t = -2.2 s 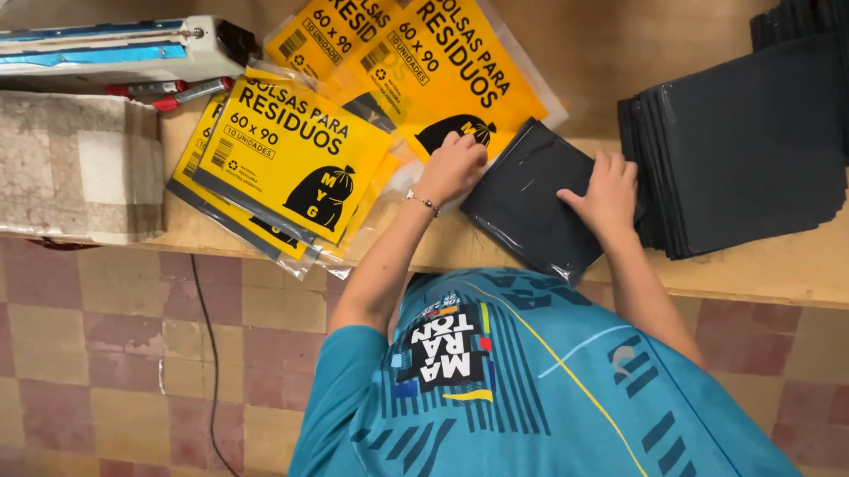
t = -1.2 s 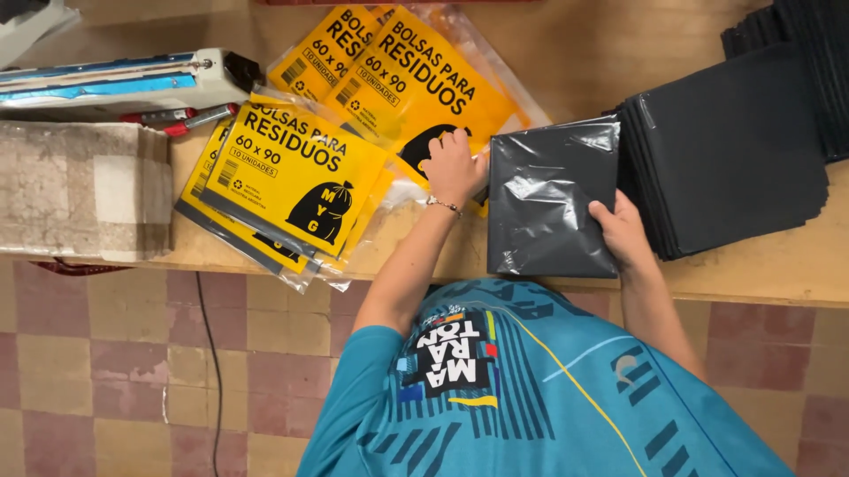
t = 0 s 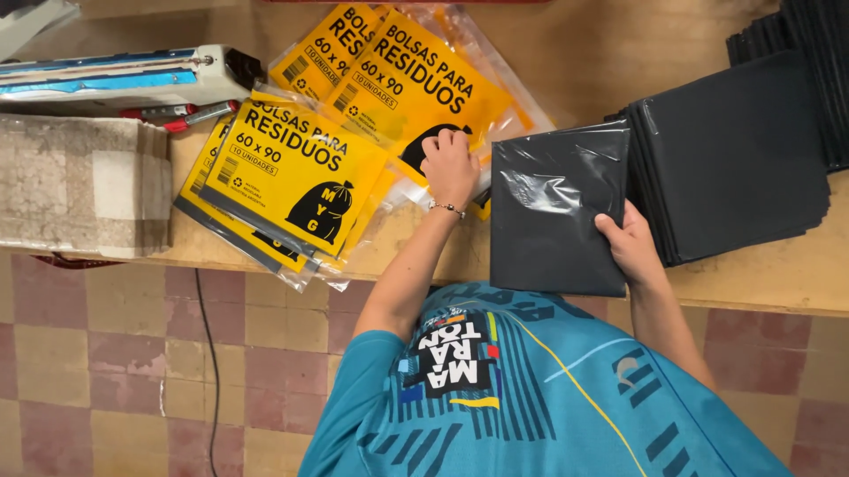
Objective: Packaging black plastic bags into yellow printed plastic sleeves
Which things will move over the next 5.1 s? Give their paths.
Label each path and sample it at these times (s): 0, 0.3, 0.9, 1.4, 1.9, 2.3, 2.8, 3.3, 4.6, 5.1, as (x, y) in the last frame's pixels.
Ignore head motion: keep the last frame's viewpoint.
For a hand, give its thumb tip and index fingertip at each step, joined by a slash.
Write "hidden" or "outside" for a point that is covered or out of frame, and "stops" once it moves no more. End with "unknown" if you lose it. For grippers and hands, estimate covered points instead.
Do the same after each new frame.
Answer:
folded black plastic bags: (558, 209) (549, 209) (499, 205) (487, 214) (501, 279) hidden hidden hidden hidden hidden
yellow printed plastic sleeve: (415, 95) (414, 94) (419, 94) (437, 87) (497, 198) (493, 168) (269, 165) (265, 185) stops
folded black plastic bags: (732, 155) (732, 155) (732, 155) (732, 155) (732, 155) (732, 155) (732, 165) (717, 164) (546, 213) (556, 201)
yellow printed plastic sleeve: (329, 53) (329, 53) (329, 53) (329, 53) (329, 53) (329, 53) (329, 53) (329, 53) (392, 102) (398, 109)
left hand: (468, 157)/(462, 151) (472, 151)/(462, 146) (477, 145)/(470, 142) (452, 174)/(453, 166) (443, 283)/(447, 272) (435, 224)/(447, 195) (272, 203)/(274, 197) (404, 179)/(406, 175) (448, 148)/(444, 147) (448, 159)/(444, 150)
right hand: (599, 213)/(599, 202) (586, 209)/(586, 199) (522, 201)/(518, 182) (510, 129)/(520, 126) (561, 267)/(565, 275) (525, 249)/(519, 255) (667, 209)/(684, 192) (664, 211)/(657, 181) (585, 218)/(583, 201) (602, 212)/(602, 200)

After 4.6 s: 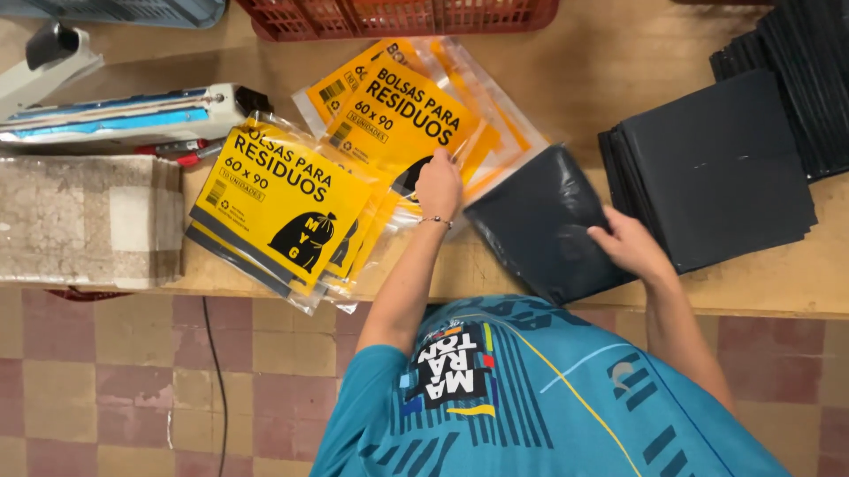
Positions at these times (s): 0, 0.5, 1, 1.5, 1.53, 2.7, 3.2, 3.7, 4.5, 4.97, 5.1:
folded black plastic bags: (550, 225) (560, 213) (546, 218) (549, 208) (551, 207) (506, 223) (485, 230) (504, 279) hidden hidden hidden
yellow printed plastic sleeve: (401, 126) (407, 128) (399, 128) (401, 128) (401, 128) (405, 126) (409, 123) (478, 202) (343, 168) (264, 202) (256, 208)
left hand: (452, 166)/(448, 166) (452, 177)/(448, 169) (459, 182)/(458, 177) (470, 169)/(458, 174) (469, 168)/(458, 173) (473, 168)/(468, 169) (460, 193)/(460, 189) (448, 291)/(449, 285) (280, 200)/(287, 201) (336, 225)/(333, 229) (445, 230)/(439, 221)
right hand: (589, 228)/(586, 212) (606, 222)/(605, 210) (591, 227)/(589, 218) (590, 217)/(590, 208) (591, 217)/(590, 207) (540, 226)/(538, 216) (504, 133)/(512, 136) (546, 260)/(561, 270) (588, 196)/(588, 170) (670, 215)/(673, 201) (672, 211)/(668, 200)

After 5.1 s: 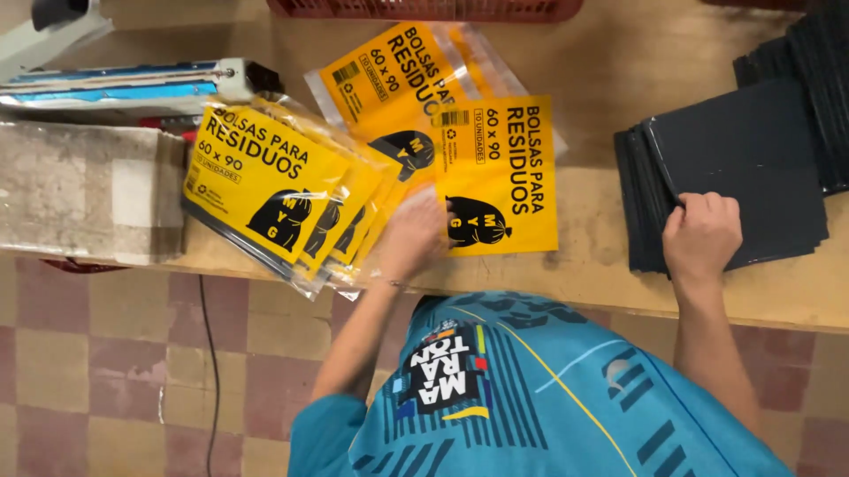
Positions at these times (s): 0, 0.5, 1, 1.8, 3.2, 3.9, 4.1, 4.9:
folded black plastic bags: (736, 175) (536, 221) (534, 232) (570, 207) (535, 206) (495, 217) (500, 234) (428, 183)
yellow printed plastic sleeve: (495, 175) (434, 96) (432, 107) (432, 100) (436, 103) (435, 109) (460, 140) (426, 170)
left hand: (454, 215)/(448, 206) (460, 170)/(443, 135) (469, 176)/(461, 168) (468, 154)/(468, 163) (486, 156)/(478, 153) (425, 199)/(415, 191) (438, 233)/(434, 228) (366, 206)/(369, 181)
right hand: (686, 211)/(683, 199) (527, 261)/(527, 253) (557, 233)/(577, 225) (607, 215)/(611, 219) (564, 212)/(568, 214) (520, 133)/(521, 137) (539, 184)/(549, 186) (511, 215)/(493, 198)

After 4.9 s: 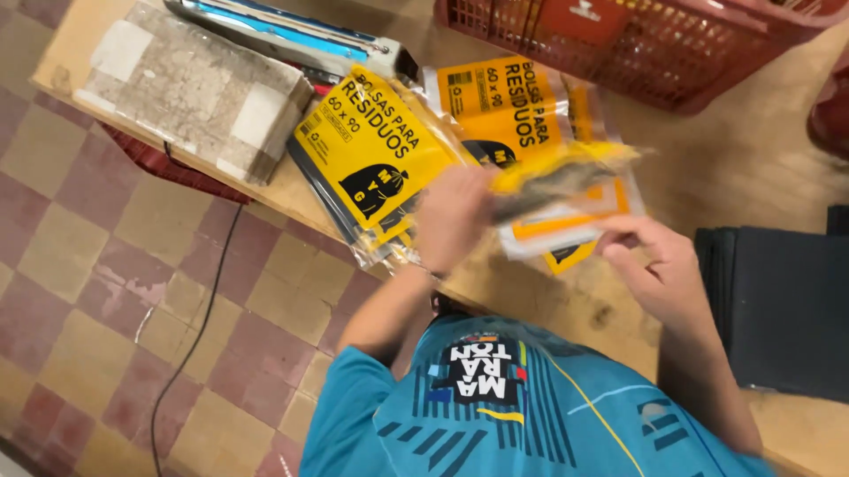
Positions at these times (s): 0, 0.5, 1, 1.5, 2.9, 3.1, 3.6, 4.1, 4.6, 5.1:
yellow printed plastic sleeve: (557, 176) (376, 137) stops
folded black plastic bags: (789, 311) (790, 301) (664, 281) (589, 282) (611, 254) (611, 253) (551, 259) (547, 261) (557, 310) hidden
yellow printed plastic sleeve: (501, 113) (501, 113) (508, 109) (510, 105) (539, 126) (551, 132) (533, 131) (551, 143) (592, 232) (673, 189)
left hand: (478, 192)/(495, 170) (387, 190)/(389, 181) (515, 196)/(514, 170) (519, 167)/(514, 165) (551, 188)/(549, 188) (563, 192)/(563, 191) (555, 196)/(555, 193) (494, 224)/(500, 200) (497, 303)/(499, 292) (567, 229)/(579, 209)
right hand: (610, 245)/(597, 225) (724, 320)/(738, 307) (611, 312)/(608, 295) (611, 291)/(653, 281) (644, 275)/(646, 269) (644, 274)/(645, 267) (572, 256)/(570, 236) (594, 203)/(594, 209) (621, 316)/(625, 330) (696, 211)/(693, 240)

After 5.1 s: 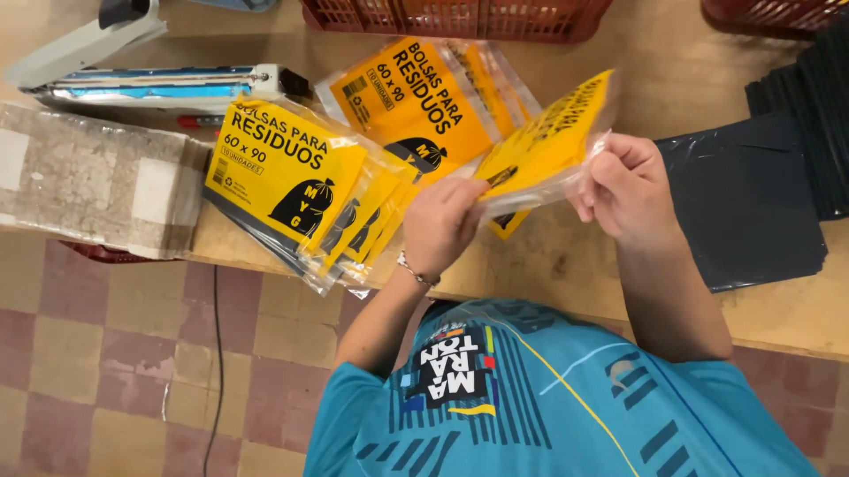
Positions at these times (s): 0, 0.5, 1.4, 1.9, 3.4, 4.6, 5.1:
yellow printed plastic sleeve: (544, 148) (379, 128) (375, 142) (385, 139) (349, 143) stops
folded black plastic bags: (740, 201) (740, 201) (720, 197) (719, 193) (552, 246) (584, 227) (572, 224)
yellow printed plastic sleeve: (402, 106) (402, 106) (402, 106) (402, 106) (442, 159) (456, 158) (465, 159)
left hand: (484, 207)/(487, 184) (287, 107)/(306, 101) (496, 192)/(486, 197) (338, 153)/(297, 160) (503, 191)/(478, 182) (497, 185)/(491, 187) (511, 187)/(497, 181)
right hand: (585, 156)/(593, 185) (552, 143)/(553, 170) (657, 238)/(686, 210) (676, 221)/(680, 207) (575, 244)/(602, 227) (621, 224)/(625, 221) (596, 221)/(598, 219)

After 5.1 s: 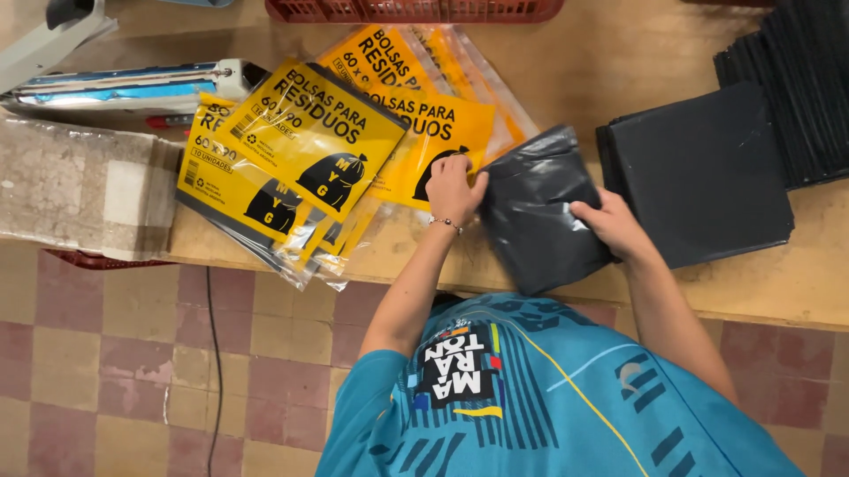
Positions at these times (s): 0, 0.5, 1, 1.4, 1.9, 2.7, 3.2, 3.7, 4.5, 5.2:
yellow printed plastic sleeve: (314, 135) (314, 135) (314, 135) (314, 135) (314, 135) (269, 142) (255, 128) (319, 132) (299, 143) hidden
folded black plastic bags: (547, 209) (505, 222) (500, 225) (521, 245) (524, 253) hidden hidden hidden hidden hidden
yellow printed plastic sleeve: (427, 148) (422, 157) (427, 163) (479, 159) (507, 164) (218, 219) (332, 130) (345, 128) (336, 149) (237, 210)
left hand: (484, 175)/(469, 169) (470, 196)/(470, 189) (432, 231)/(421, 232) (458, 242)/(452, 241) (464, 237)/(451, 234) (319, 157)/(321, 114) (273, 115)/(278, 104) (290, 113)/(264, 96) (276, 174)/(252, 163) (252, 217)/(278, 201)
right hand: (567, 205)/(570, 202) (505, 157)/(517, 150) (492, 139)/(501, 140) (561, 187)/(568, 189) (589, 201)/(589, 209) (231, 242)/(303, 238) (415, 70)/(409, 88) (381, 173)/(400, 164) (386, 162)/(415, 136) (171, 196)/(198, 209)

